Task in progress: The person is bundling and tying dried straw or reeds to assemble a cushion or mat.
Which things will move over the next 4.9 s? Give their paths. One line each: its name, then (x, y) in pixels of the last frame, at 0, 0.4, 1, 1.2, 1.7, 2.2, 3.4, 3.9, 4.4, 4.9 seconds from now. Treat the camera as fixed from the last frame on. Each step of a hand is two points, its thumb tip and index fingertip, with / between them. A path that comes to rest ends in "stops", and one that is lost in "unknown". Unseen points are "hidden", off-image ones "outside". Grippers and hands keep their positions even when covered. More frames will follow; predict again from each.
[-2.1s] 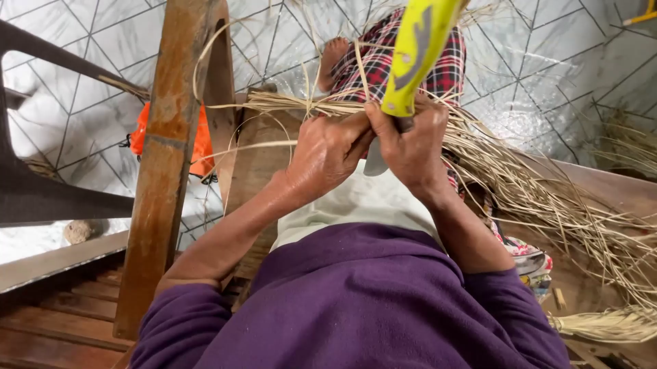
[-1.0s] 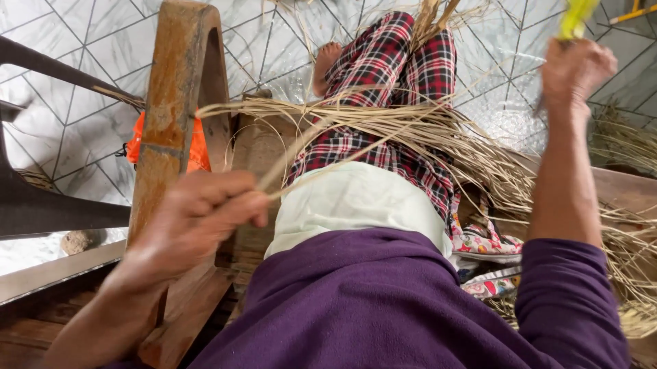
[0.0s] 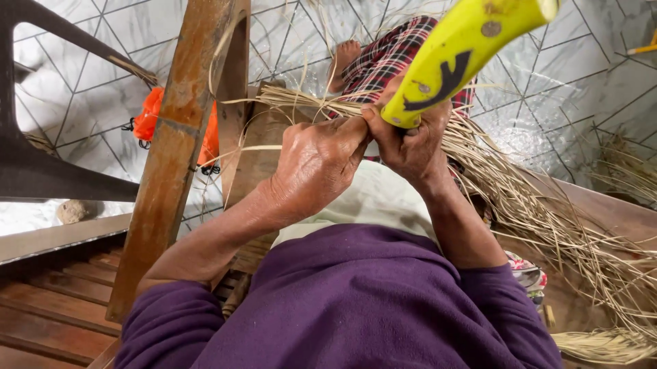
knife with yellow-green handle: (409, 108) (486, 34) (625, 39) (641, 94) (445, 158) (480, 66) (643, 87) (452, 109) (506, 65) (587, 73)
small bunch of long straw strands: (361, 118) (375, 145) (360, 155) (340, 105) (388, 120) (401, 92) (371, 133) (404, 124) (395, 147) (349, 174)
left hand: (362, 133)/(359, 136) (362, 169)/(331, 193) (297, 195)/(263, 220) (329, 121)/(324, 156) (391, 105)/(388, 128) (386, 113)/(385, 140) (355, 153)/(348, 179) (398, 133)/(392, 132) (377, 165)/(343, 183) (304, 195)/(263, 212)
right hand: (366, 104)/(379, 105) (467, 14)/(459, 28) (615, 32)/(629, 32) outside/(638, 76) (397, 135)/(380, 100) (450, 37)/(434, 59) outside/(635, 71) (411, 113)/(417, 126) (486, 51)/(489, 63) (574, 73)/(581, 77)

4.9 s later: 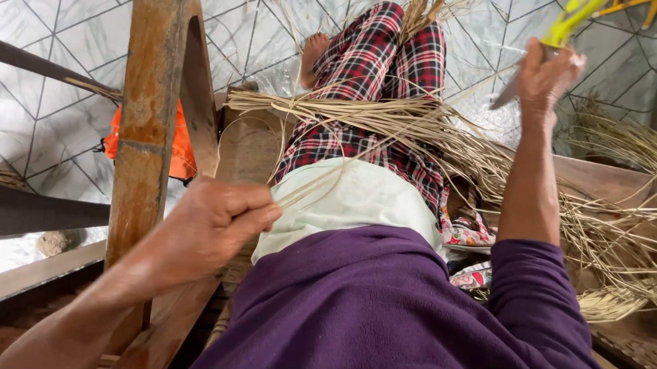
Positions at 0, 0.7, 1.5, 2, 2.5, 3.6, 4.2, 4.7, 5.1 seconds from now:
knife with yellow-green handle: (552, 43) (444, 124) hidden hidden hidden (385, 90) (397, 86) (472, 52) (537, 53)
small bunch of long straw strands: (318, 182) (370, 119) (303, 86) (340, 80) (338, 87) (360, 110) (374, 101) (363, 117) (330, 124)
left hand: (275, 211)/(233, 234) (382, 117)/(378, 149) (296, 55)/(277, 60) (229, 70)/(220, 71) (282, 79)/(288, 63) (354, 111)/(341, 124) (371, 102)/(359, 120) (315, 144)/(302, 164) (227, 160)/(221, 183)
right hand: (540, 45)/(547, 48) (397, 105)/(387, 107) unknown

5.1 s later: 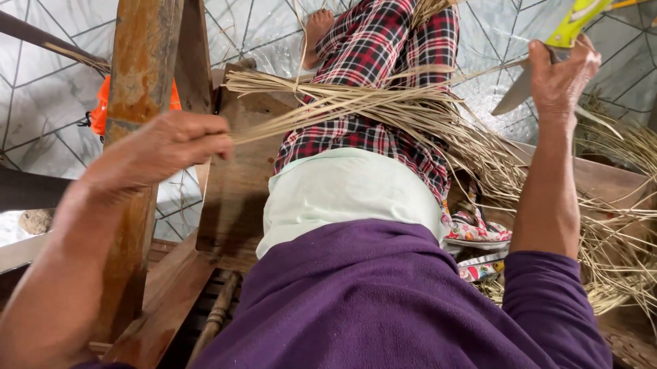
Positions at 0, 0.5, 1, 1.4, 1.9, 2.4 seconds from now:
knife with yellow-green handle: (560, 43) (556, 48) (426, 78) (416, 72) (508, 46) (501, 58)
small bunch of long straw strands: (339, 108) (333, 108) (311, 133) (313, 127) (300, 116) (326, 89)
left hand: (229, 143)/(221, 168) (170, 68)/(133, 69) (403, 100)/(389, 106) (375, 116)/(345, 136) (240, 143)/(227, 170) (346, 103)/(354, 27)
right hand: (539, 38)/(559, 40) (531, 51)/(540, 58) (399, 79)/(419, 105) (389, 71)/(410, 84) (486, 46)/(503, 49) (475, 58)/(481, 65)

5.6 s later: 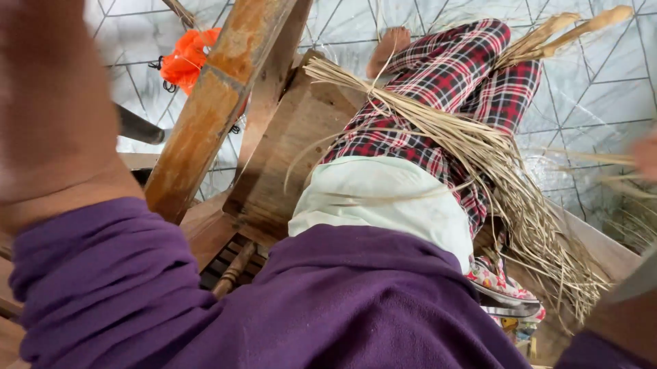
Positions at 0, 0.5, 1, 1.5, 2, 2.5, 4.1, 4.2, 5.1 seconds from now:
knife with yellow-green handle: hidden hidden outside (642, 168) (540, 147) (501, 148) outside outside (532, 139)
small bunch of long straw strands: hidden hidden (495, 88) (486, 103) (479, 110) (470, 126) (566, 61) (569, 80) (446, 137)

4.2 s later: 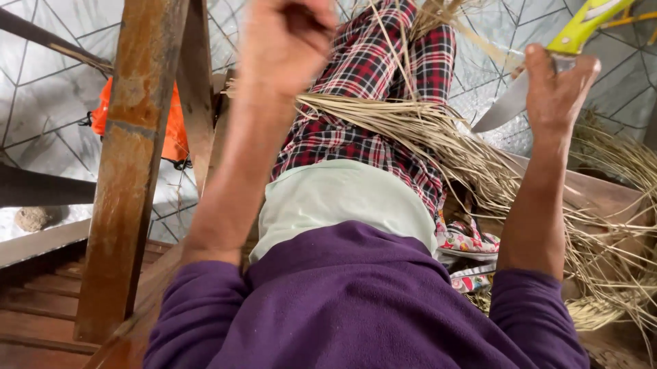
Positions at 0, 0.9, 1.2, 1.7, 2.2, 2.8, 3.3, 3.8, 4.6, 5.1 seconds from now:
knife with yellow-green handle: (562, 51) (450, 103) (496, 91) (518, 94) (456, 103) (451, 106) (510, 105) (589, 119) (540, 141) (573, 196)
small bunch of long straw strands: (472, 36) (367, 125) (314, 141) (254, 131) (411, 115) (422, 117) (341, 153) (282, 95) (459, 171) (448, 135)
left hand: outside/(307, 4) (386, 146)/(366, 171) (328, 154)/(328, 164) (240, 127)/(242, 149) (419, 125)/(418, 133) (429, 129)/(415, 147) (353, 163)/(342, 186) (304, 121)/(305, 106) (438, 196)/(423, 180) (265, 83)/(271, 87)
right hand: (532, 45)/(564, 50) (426, 102)/(440, 126) (473, 90)/(478, 108) (499, 97)/(501, 106) (431, 106)/(442, 125) (431, 107)/(447, 128) (488, 107)/(491, 117) (568, 113)/(560, 115) (495, 139)/(508, 134) unknown

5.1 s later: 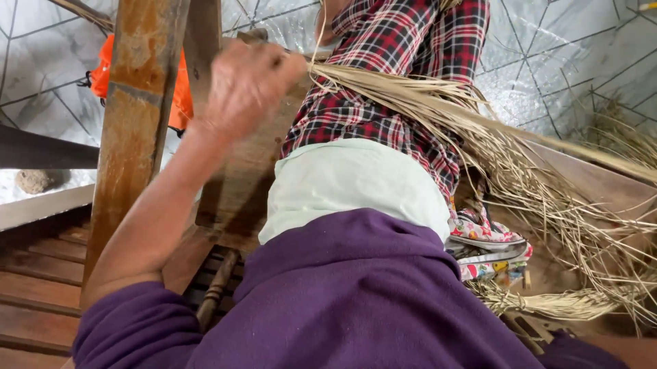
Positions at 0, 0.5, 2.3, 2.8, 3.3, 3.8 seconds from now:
knife with yellow-green handle: (612, 199) (630, 246) (636, 37) (613, 42) (517, 39) (458, 68)
small bunch of long straw strands: (483, 123) (420, 59) (316, 23) (525, 45) (348, 74) (479, 212)
left hand: (283, 52)/(290, 57) (371, 74)/(352, 88) unknown

